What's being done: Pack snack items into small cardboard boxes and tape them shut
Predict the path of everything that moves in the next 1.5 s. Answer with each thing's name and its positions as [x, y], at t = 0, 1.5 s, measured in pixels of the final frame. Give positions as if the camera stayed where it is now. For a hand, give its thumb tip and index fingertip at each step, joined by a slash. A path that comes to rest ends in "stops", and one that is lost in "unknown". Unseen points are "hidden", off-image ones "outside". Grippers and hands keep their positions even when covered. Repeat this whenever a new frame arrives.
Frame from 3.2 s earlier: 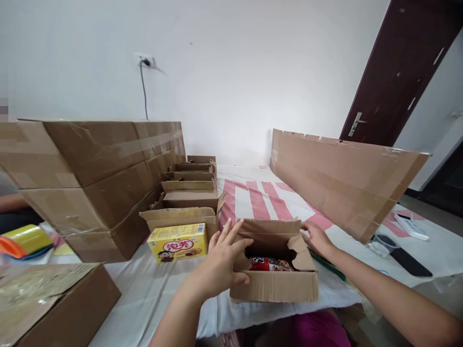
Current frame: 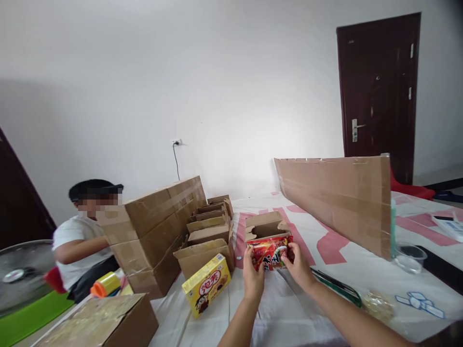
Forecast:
red snack bag: [269, 254] [276, 281]
yellow snack box: [208, 285] [212, 244]
left hand: [265, 259]/[254, 242] [218, 249]/[213, 246]
right hand: [283, 253]/[287, 244] [291, 280]/[293, 269]

